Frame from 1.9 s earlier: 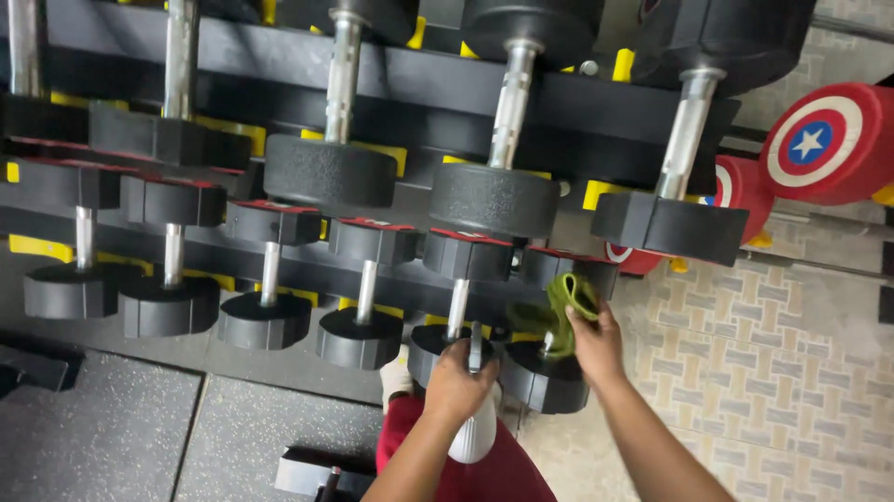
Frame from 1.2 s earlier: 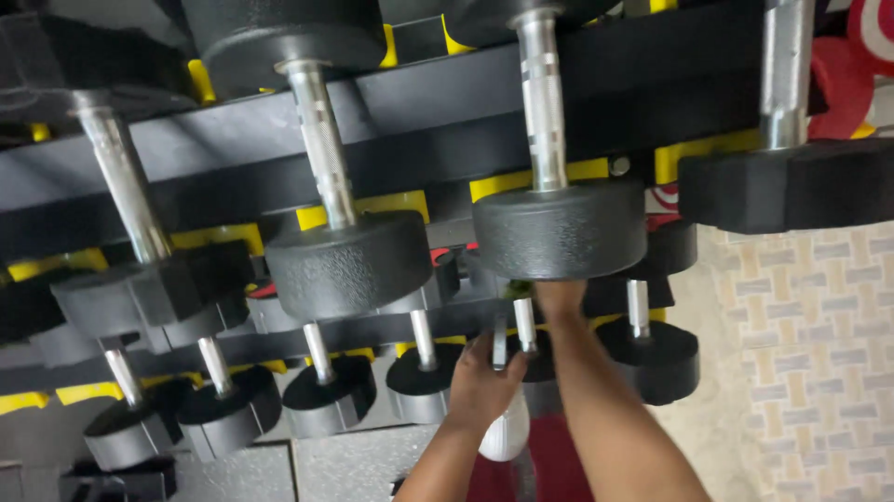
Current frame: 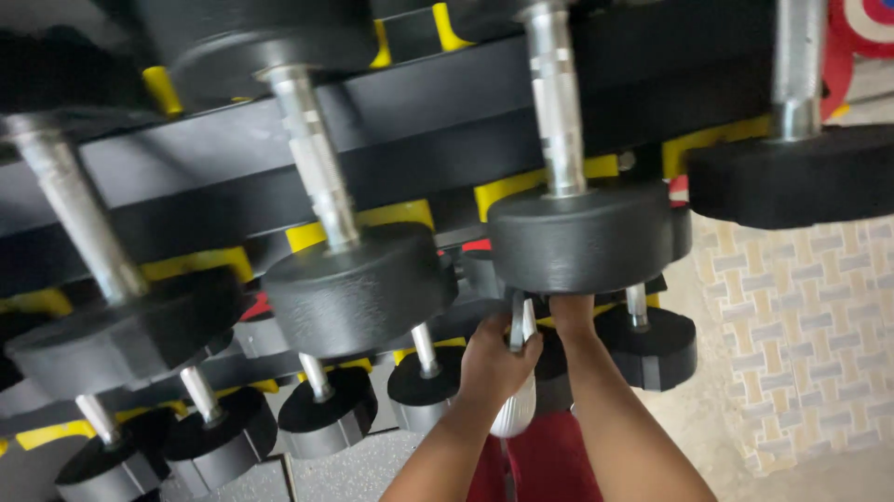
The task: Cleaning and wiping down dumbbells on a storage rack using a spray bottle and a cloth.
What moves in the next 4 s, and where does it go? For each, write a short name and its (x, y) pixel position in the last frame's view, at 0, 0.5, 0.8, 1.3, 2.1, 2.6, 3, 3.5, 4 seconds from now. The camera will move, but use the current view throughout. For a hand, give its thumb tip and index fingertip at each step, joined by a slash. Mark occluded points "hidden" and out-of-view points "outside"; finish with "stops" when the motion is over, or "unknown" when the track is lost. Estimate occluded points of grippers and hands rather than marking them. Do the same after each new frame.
white ribbed spray bottle: (515, 392) (467, 444) (492, 460) (590, 474) (582, 494) (645, 479) (651, 483) outside outside
green cleaning cloth: (521, 308) (462, 308) (479, 293) (551, 320) (515, 319) (628, 286) (625, 323) (501, 403) (545, 389)
left hand: (537, 337)/(517, 320) (474, 384)/(458, 365) (492, 396)/(469, 382) (575, 412)/(548, 392) (573, 436)/(541, 417) (655, 417)/(619, 391) (651, 420)/(613, 398) (553, 489)/(533, 475) (561, 489)/(537, 466)
right hand: (562, 276)/(565, 267) (453, 291)/(451, 282) (497, 310)/(476, 300) (553, 320)/(558, 295) (519, 332)/(511, 309) (638, 294)/(640, 265) (645, 332)/(623, 311) (510, 418)/(490, 401) (590, 416)/(569, 416)

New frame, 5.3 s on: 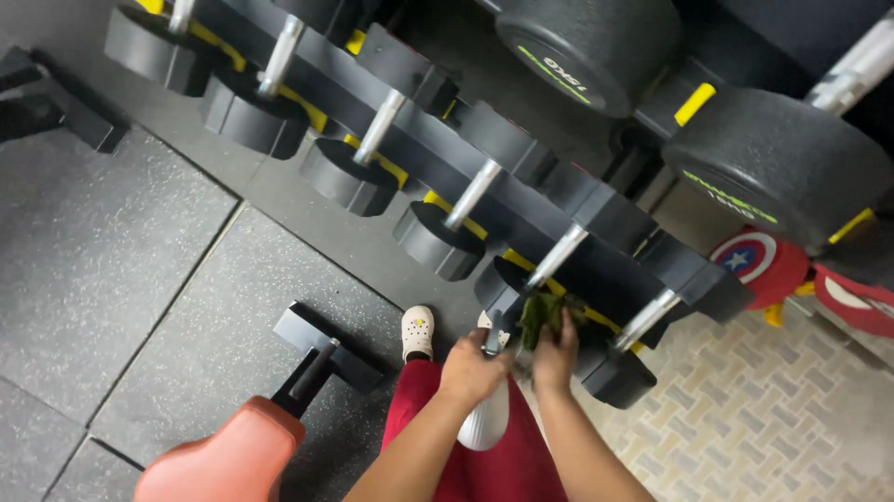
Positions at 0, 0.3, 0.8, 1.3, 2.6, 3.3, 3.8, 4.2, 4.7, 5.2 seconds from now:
white ribbed spray bottle: (485, 404) (459, 381) (451, 339) (418, 321) (416, 344) (419, 342) (413, 319) (398, 317) (424, 323) (405, 280)
green cleaning cloth: (542, 315) (519, 306) (491, 274) (457, 250) (485, 285) (469, 271) (429, 220) (428, 215) (459, 183) (441, 170)
left hand: (509, 353)/(489, 334) (464, 321)/(451, 314) (435, 277)/(430, 281) (403, 260)/(406, 270) (413, 291)/(412, 283) (430, 276)/(417, 279) (419, 250)/(422, 263) (408, 248)/(412, 261) (442, 252)/(443, 263) (411, 210)/(419, 225)
right hand: (544, 328)/(562, 308) (528, 320)/(533, 287) (499, 287)/(502, 255) (467, 279)/(461, 249) (494, 302)/(477, 284) (483, 259)/(489, 252) (421, 216)/(421, 193) (425, 212)/(430, 197) (470, 195)/(451, 165) (444, 197)/(434, 158)

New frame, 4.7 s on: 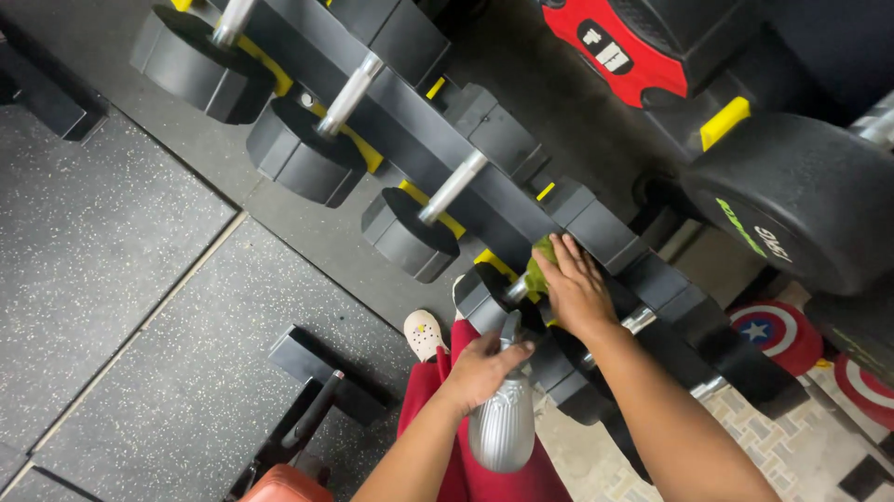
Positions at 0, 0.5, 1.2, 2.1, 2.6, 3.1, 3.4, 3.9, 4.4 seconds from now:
white ribbed spray bottle: (501, 418) (495, 381) (506, 299) (495, 294) (469, 292) (470, 316) (502, 341) (542, 418) outside
green cleaning cloth: (542, 266) (517, 244) (530, 236) (484, 196) (455, 171) (498, 256) (484, 385) (486, 455) outside
left hand: (528, 347)/(514, 344) (508, 307)/(499, 310) (516, 240)/(506, 241) (519, 227)/(498, 245) (496, 244)/(479, 230) (479, 266)/(471, 247) (491, 295)/(467, 255) (512, 470)/(423, 426) outside/(658, 487)
right hand: (551, 278)/(537, 247) (517, 272)/(511, 231) (521, 271)/(513, 244) (511, 256)/(526, 242) (452, 226)/(439, 183) (511, 262)/(500, 247) (559, 322)/(502, 309) (630, 405)/(529, 376) (752, 488)/(635, 436)

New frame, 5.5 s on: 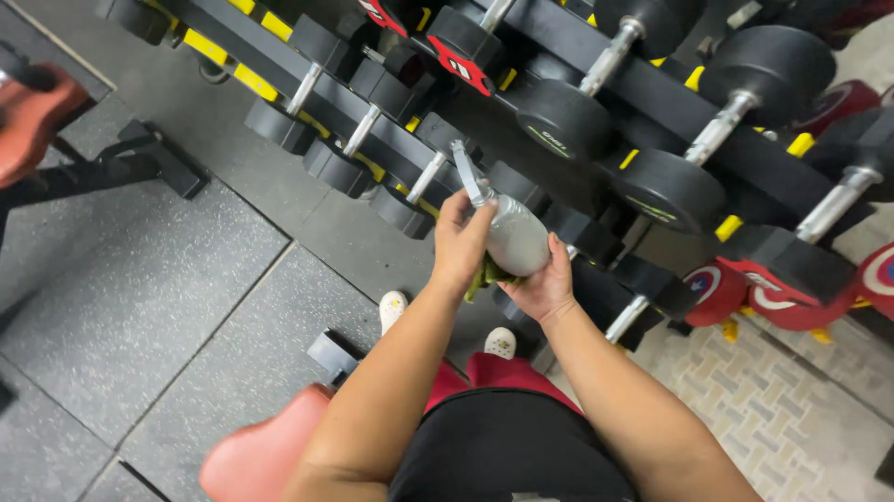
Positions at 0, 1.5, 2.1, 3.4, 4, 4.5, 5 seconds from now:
white ribbed spray bottle: (510, 231) (494, 235) (493, 232) (460, 221) (411, 194) (385, 178) (412, 188)
green cleaning cloth: (489, 278) (541, 212) (544, 191) (511, 182) (418, 122) (409, 132) (471, 163)
left hand: (492, 203)/(485, 186) (511, 197)/(508, 206) (510, 193)/(503, 204) (469, 182)/(468, 189) (420, 160)/(418, 164) (396, 146)/(397, 151) (431, 153)/(433, 161)
right hand: (555, 231)/(515, 224) (557, 211)/(561, 199) (551, 196)/(557, 180) (516, 192)/(510, 175) (416, 134)/(415, 111) (412, 132)/(414, 130) (475, 166)/(482, 152)

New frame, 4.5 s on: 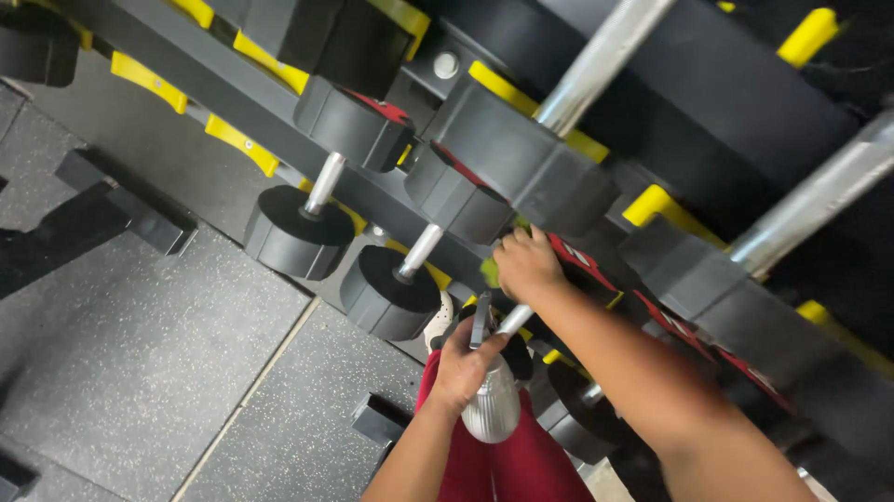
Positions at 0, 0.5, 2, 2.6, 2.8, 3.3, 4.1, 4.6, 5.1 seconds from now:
white ribbed spray bottle: (490, 393) (536, 415) (483, 483) (500, 500) (480, 479) (408, 445) (404, 430) (396, 432) (326, 417)
green cleaning cloth: (499, 261) (605, 331) (437, 354) (569, 364) (508, 350) (493, 345) (499, 343) (510, 298) (389, 310)
left hand: (503, 337)/(494, 321) (563, 359)/(554, 343) (466, 434)/(460, 418) (507, 445)/(491, 419) (497, 421)/(480, 396) (445, 399)/(435, 372) (448, 386)/(448, 367) (443, 390)/(439, 362) (348, 361)/(345, 343)
right hand: (505, 265)/(504, 254) (612, 338)/(622, 315) (428, 360)/(441, 332) (569, 371)/(572, 357) (522, 357)/(530, 339) (494, 350)/(504, 342) (515, 353)/(526, 334) (500, 315)/(507, 305) (379, 352)/(379, 302)

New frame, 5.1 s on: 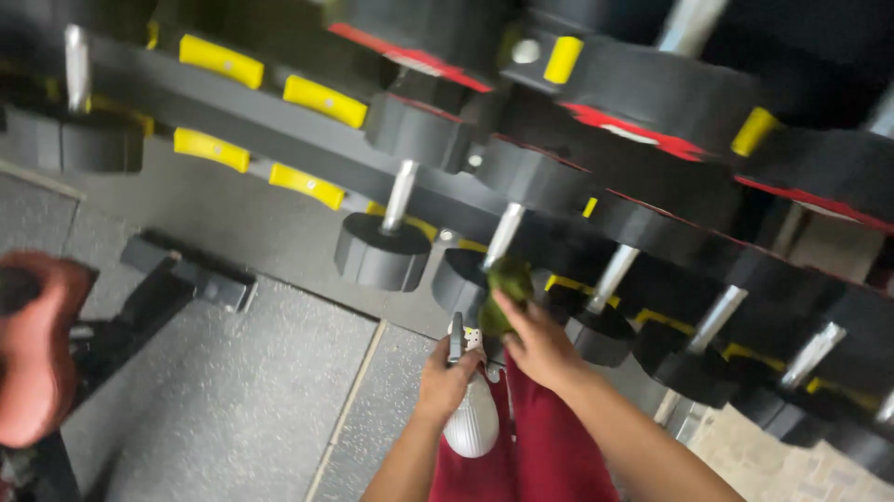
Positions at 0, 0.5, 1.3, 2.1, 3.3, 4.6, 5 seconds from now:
white ribbed spray bottle: (469, 410) (459, 409) (467, 413) (476, 412) (435, 379) (420, 358) (412, 347)
green cleaning cloth: (506, 296) (470, 259) (427, 260) (427, 277) (505, 315) (536, 260) (476, 258)
left hand: (477, 353)/(462, 340) (451, 354)/(444, 343) (448, 360)/(439, 351) (455, 356)/(440, 344) (490, 349)/(481, 324) (461, 313)/(459, 303) (446, 296)/(446, 288)
right hand: (505, 337)/(495, 290) (433, 276)/(416, 262) (429, 309)/(424, 285) (441, 311)/(431, 291) (537, 301)/(524, 300) (506, 269)/(523, 267) (455, 270)/(465, 259)

